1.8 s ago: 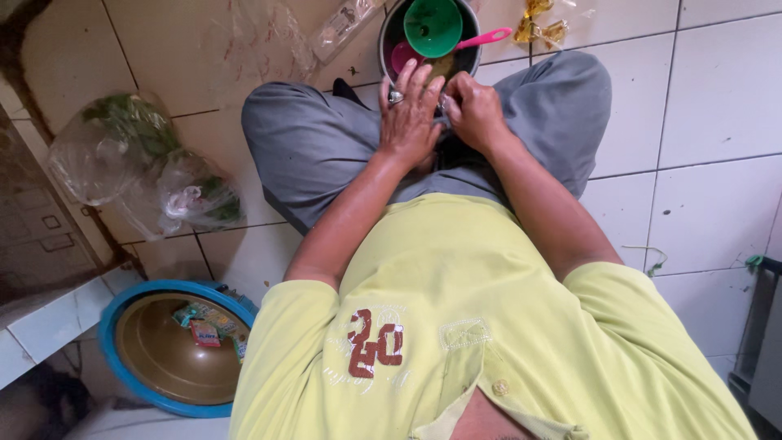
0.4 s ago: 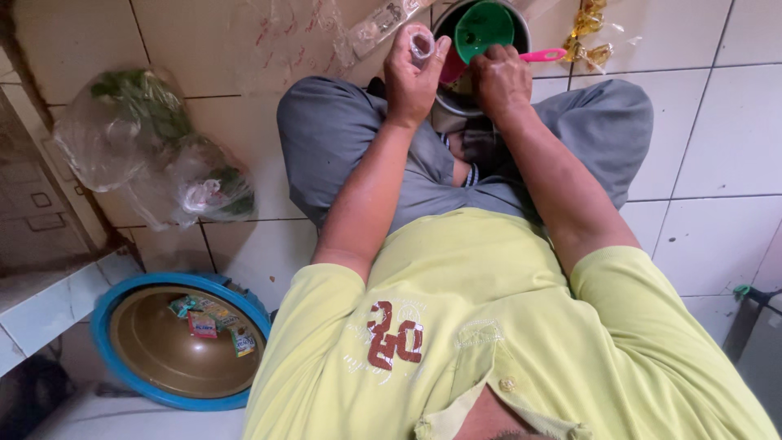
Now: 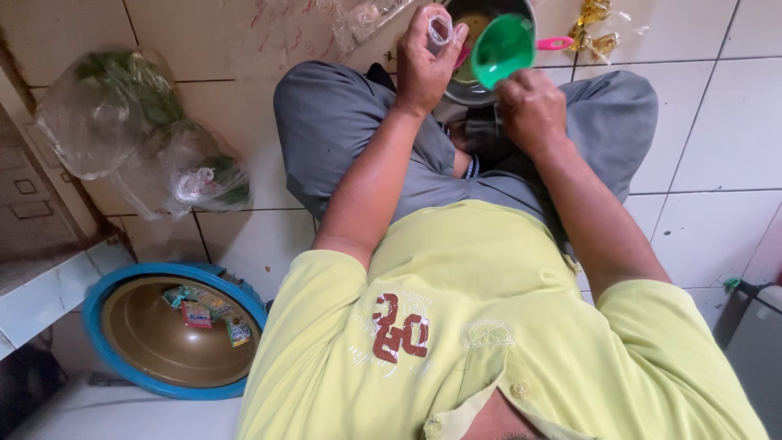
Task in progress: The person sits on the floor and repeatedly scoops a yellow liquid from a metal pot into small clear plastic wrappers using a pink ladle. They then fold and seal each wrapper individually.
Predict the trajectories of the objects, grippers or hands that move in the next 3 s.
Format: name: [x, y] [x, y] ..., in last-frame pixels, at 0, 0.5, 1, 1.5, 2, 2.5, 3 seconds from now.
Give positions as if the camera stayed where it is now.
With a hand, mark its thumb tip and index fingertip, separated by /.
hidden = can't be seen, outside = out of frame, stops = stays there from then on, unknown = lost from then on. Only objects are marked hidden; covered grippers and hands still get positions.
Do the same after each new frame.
green plastic funnel: [502, 50] [493, 49] [514, 36] [506, 35] [411, 7] [413, 12] [427, 14]
pink ladle: [544, 44] [544, 44] [544, 44] [544, 44] [492, 46] [489, 47] [515, 53]
small clear plastic wrapper: [440, 31] [444, 33] [459, 47] [465, 69] [410, 29] [424, 51] [432, 54]
left hand: [464, 28]/[446, 18] [468, 39]/[452, 21] [467, 57]/[471, 24] [472, 57]/[473, 29] [437, 2]/outside [433, 12]/[436, 6] [444, 10]/[445, 3]
right hand: [508, 89]/[504, 88] [501, 75]/[501, 72] [526, 80]/[529, 79] [513, 74]/[511, 73] [543, 21]/outside [520, 44]/[520, 41] [531, 81]/[533, 76]

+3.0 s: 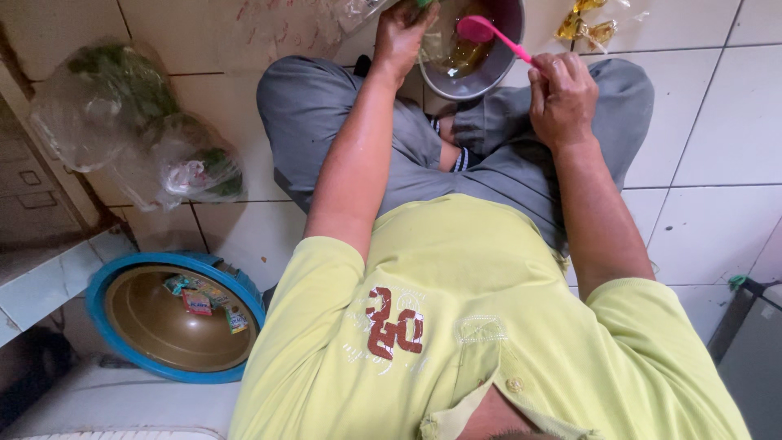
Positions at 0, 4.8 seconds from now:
pink ladle: [508, 43] [493, 63]
right hand: [531, 71]/[533, 65] [553, 52]/[545, 58]

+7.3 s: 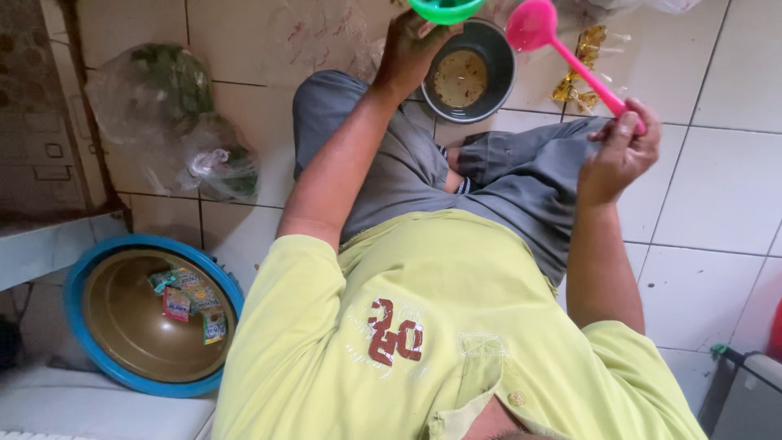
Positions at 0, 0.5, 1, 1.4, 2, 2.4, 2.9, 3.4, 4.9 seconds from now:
green plastic funnel: [446, 9] [422, 51] [427, 68] [430, 63] [465, 59] [463, 60] outside [470, 32] [491, 57]
pink ladle: [574, 65] [517, 92] [499, 100] [521, 89] [537, 55] [518, 63] [511, 78] [515, 71] [515, 71]
small clear plastic wrapper: hidden hidden hidden hidden hidden hidden [429, 29] hidden [473, 99]
left hand: [454, 24]/[459, 14] [420, 46]/[415, 47] [429, 79]/[430, 74] [433, 68]/[427, 57] [463, 83]/[460, 67] [461, 83]/[459, 69] [421, 19]/[426, 0] [447, 46]/[447, 31] [486, 103]/[484, 84]
right hand: [631, 114]/[626, 103] [515, 101]/[515, 94] [525, 90]/[520, 91] [582, 106]/[574, 103] [645, 106]/[633, 96] [622, 117]/[614, 105] [556, 76]/[550, 71] [519, 77]/[568, 44] [510, 125]/[512, 121]

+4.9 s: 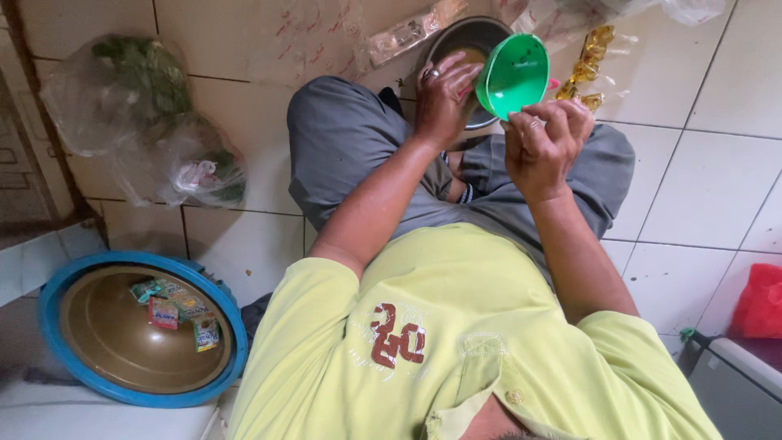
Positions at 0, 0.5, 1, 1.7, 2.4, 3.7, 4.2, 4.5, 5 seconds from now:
green plastic funnel: [513, 77] [493, 72] [477, 58] [476, 49] stops
small clear plastic wrapper: [468, 88] [436, 45] [442, 57] [477, 104] [516, 85] [542, 80] outside outside outside
left hand: [481, 93]/[480, 72] [438, 52]/[443, 37] [440, 63]/[450, 49] [474, 105]/[478, 97] [498, 103]/[510, 81] [541, 76]/[559, 65] outside outside outside
right hand: [509, 122]/[512, 119] [488, 107]/[494, 106] [463, 105]/[470, 97] [485, 100]/[488, 103] [511, 99]/[516, 96] [579, 64]/[568, 36] unknown

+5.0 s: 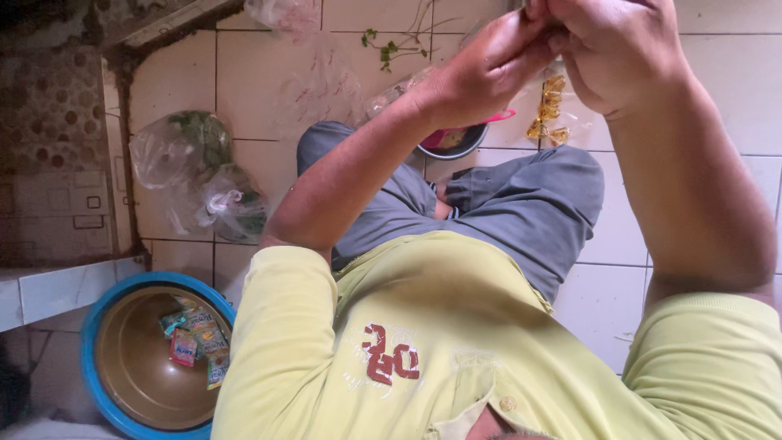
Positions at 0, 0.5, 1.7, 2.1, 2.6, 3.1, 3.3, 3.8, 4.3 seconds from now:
small clear plastic wrapper: [538, 15] [518, 75] [490, 122] [488, 132] [480, 153] [483, 145] [474, 128] [486, 153] [507, 149]
left hand: [553, 42]/[566, 32] [515, 91]/[533, 72] [492, 103]/[510, 103] [500, 138]/[499, 116] [489, 125]/[498, 140] [488, 138]/[498, 144] [472, 111]/[489, 121] [476, 135]/[491, 139] [500, 166]/[508, 155]
right hand: [541, 24]/[542, 32] [549, 34]/[532, 66] [545, 71]/[527, 88] [502, 110]/[500, 127] [531, 106]/[512, 114] [547, 105]/[518, 99] [526, 147]/[544, 99] [515, 155]/[496, 144] [514, 147]/[515, 139]

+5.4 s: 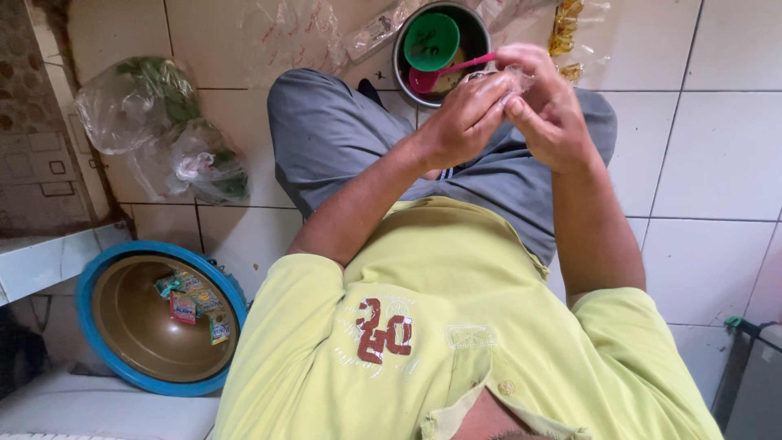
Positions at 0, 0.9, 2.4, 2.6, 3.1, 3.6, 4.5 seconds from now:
small clear plastic wrapper: [513, 83] [509, 105] [518, 97] [511, 98] [490, 125] [480, 137] [484, 140]
left hand: [510, 102]/[518, 91] [513, 112]/[526, 106] [500, 104]/[505, 104] [488, 105]/[492, 99] [475, 135]/[480, 116] [479, 137]/[482, 124] [482, 140]/[480, 138]
right hand: [512, 94]/[510, 75] [532, 71]/[519, 89] [546, 95]/[561, 78] [548, 100]/[548, 86] [500, 123]/[498, 118] [485, 134]/[495, 132] [486, 141]/[492, 139]

